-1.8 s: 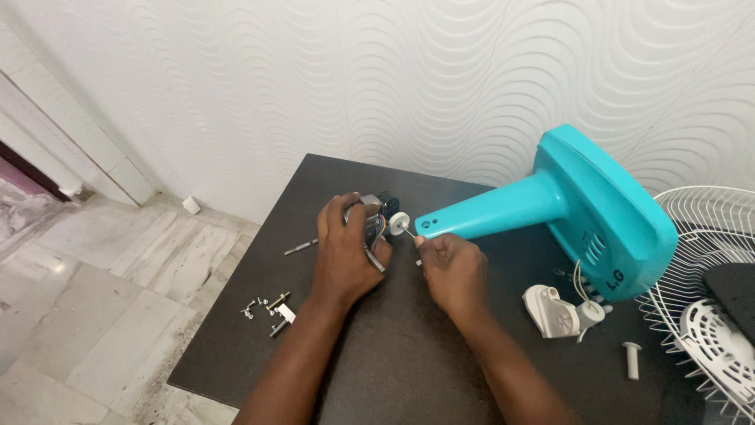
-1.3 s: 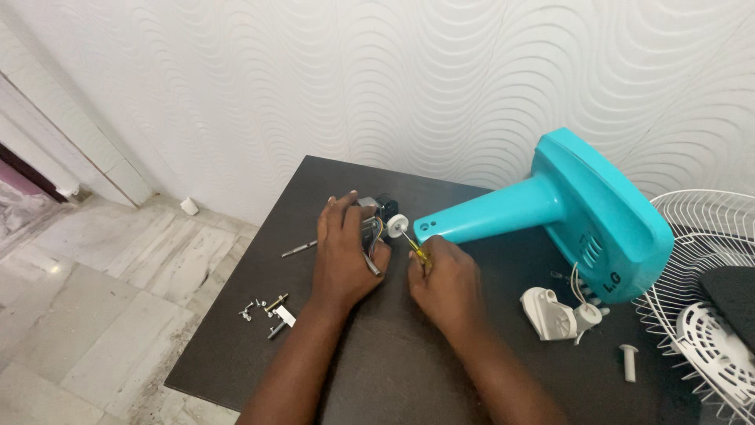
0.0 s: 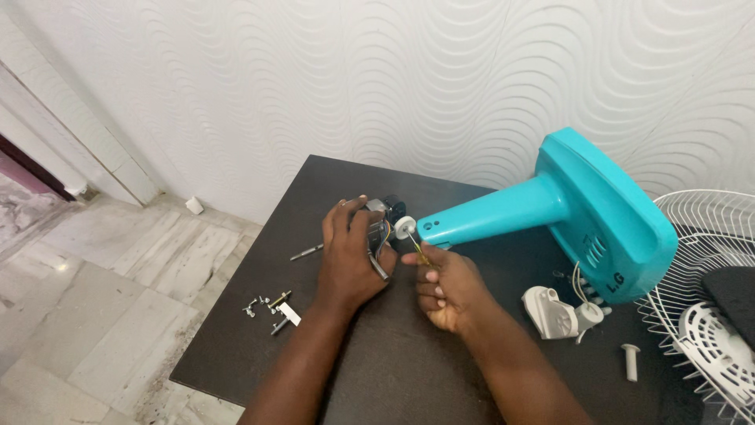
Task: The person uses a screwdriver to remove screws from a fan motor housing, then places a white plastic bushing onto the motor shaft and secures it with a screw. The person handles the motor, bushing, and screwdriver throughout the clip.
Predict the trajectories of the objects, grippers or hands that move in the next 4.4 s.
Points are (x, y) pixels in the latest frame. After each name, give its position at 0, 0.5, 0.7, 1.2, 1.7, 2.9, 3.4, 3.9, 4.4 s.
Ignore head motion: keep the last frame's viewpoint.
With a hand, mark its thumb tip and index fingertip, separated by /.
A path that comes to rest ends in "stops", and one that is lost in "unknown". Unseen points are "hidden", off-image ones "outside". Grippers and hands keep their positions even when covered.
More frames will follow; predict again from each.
left hand: (384, 248)/(376, 214) (390, 239)/(370, 210) (391, 240)/(370, 210) (391, 238)/(368, 208) stops
right hand: (428, 244)/(409, 258) (420, 246)/(425, 245) (420, 248)/(423, 241) (420, 251)/(429, 242) (421, 257)/(426, 239) (419, 258)/(422, 243) (415, 257)/(419, 240) (422, 253)/(426, 238) (416, 254)/(421, 240)

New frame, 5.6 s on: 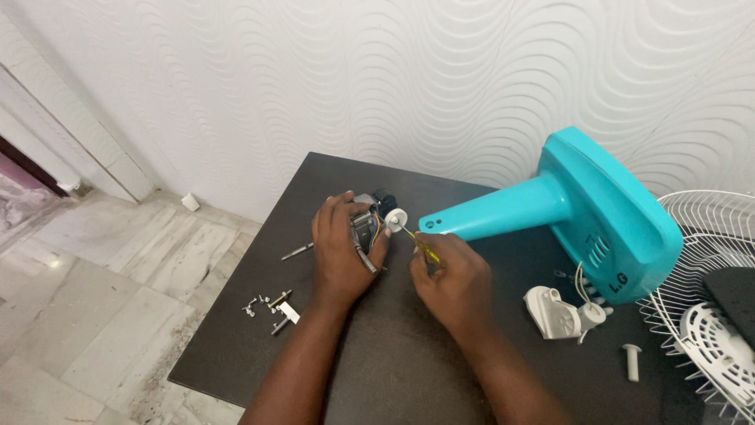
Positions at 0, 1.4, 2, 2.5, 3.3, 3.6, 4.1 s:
yellow-handled screwdriver: (426, 250) (425, 247) (435, 243) (436, 246) (442, 243) stops
left hand: (384, 232)/(361, 205) (388, 233)/(380, 215) (374, 220)/(356, 202) (341, 210)/(352, 204) (349, 207)/(330, 206) (345, 205)/(324, 216) (321, 208)/(307, 204)
right hand: (416, 249)/(421, 232) (414, 242)/(423, 243) (419, 234)/(430, 233) (420, 236)/(431, 231) (425, 234)/(435, 229) stops

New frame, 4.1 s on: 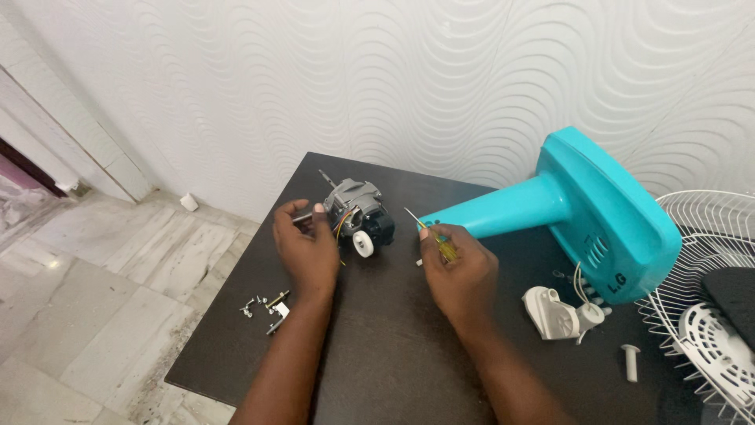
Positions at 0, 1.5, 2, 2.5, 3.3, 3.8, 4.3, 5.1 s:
grey metal fan motor: (357, 211) (357, 208) (359, 207) (366, 206) (367, 207) (375, 210) (388, 222) (389, 223)
yellow-handled screwdriver: (441, 243) (426, 253) (407, 269) (397, 272) (401, 281) stops
small white plastic pin: (420, 262) (420, 262) (420, 262) (420, 262) (425, 260) (425, 256) (405, 261) (378, 254)
left hand: (319, 207)/(306, 203) (354, 209)/(329, 188) (365, 224)/(332, 188) (348, 215)/(339, 189) (362, 221)/(339, 199) (364, 217)/(345, 202) (369, 224)/(365, 206) (367, 225)/(365, 206)
right hand: (425, 233)/(434, 227) (412, 248)/(417, 243) (398, 270)/(408, 261) (396, 273)/(409, 271) (424, 267)/(426, 256) (414, 252)/(421, 241) (409, 252)/(409, 235) (390, 264)/(394, 253)

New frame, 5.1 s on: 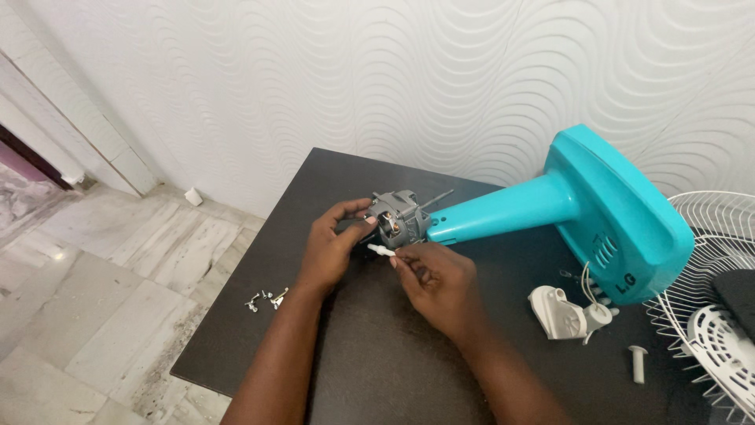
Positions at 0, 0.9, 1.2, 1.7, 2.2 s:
small white plastic pin: (383, 250) (385, 250) (385, 251) (396, 250) (415, 240)
left hand: (372, 221)/(369, 202) (357, 217)/(362, 207) (348, 221)/(360, 207) (347, 218)/(357, 203) (406, 258)/(398, 244)
right hand: (395, 261)/(398, 250) (397, 258)/(401, 250) (396, 260)/(402, 252) (402, 257)/(405, 241) (421, 238)/(429, 226)

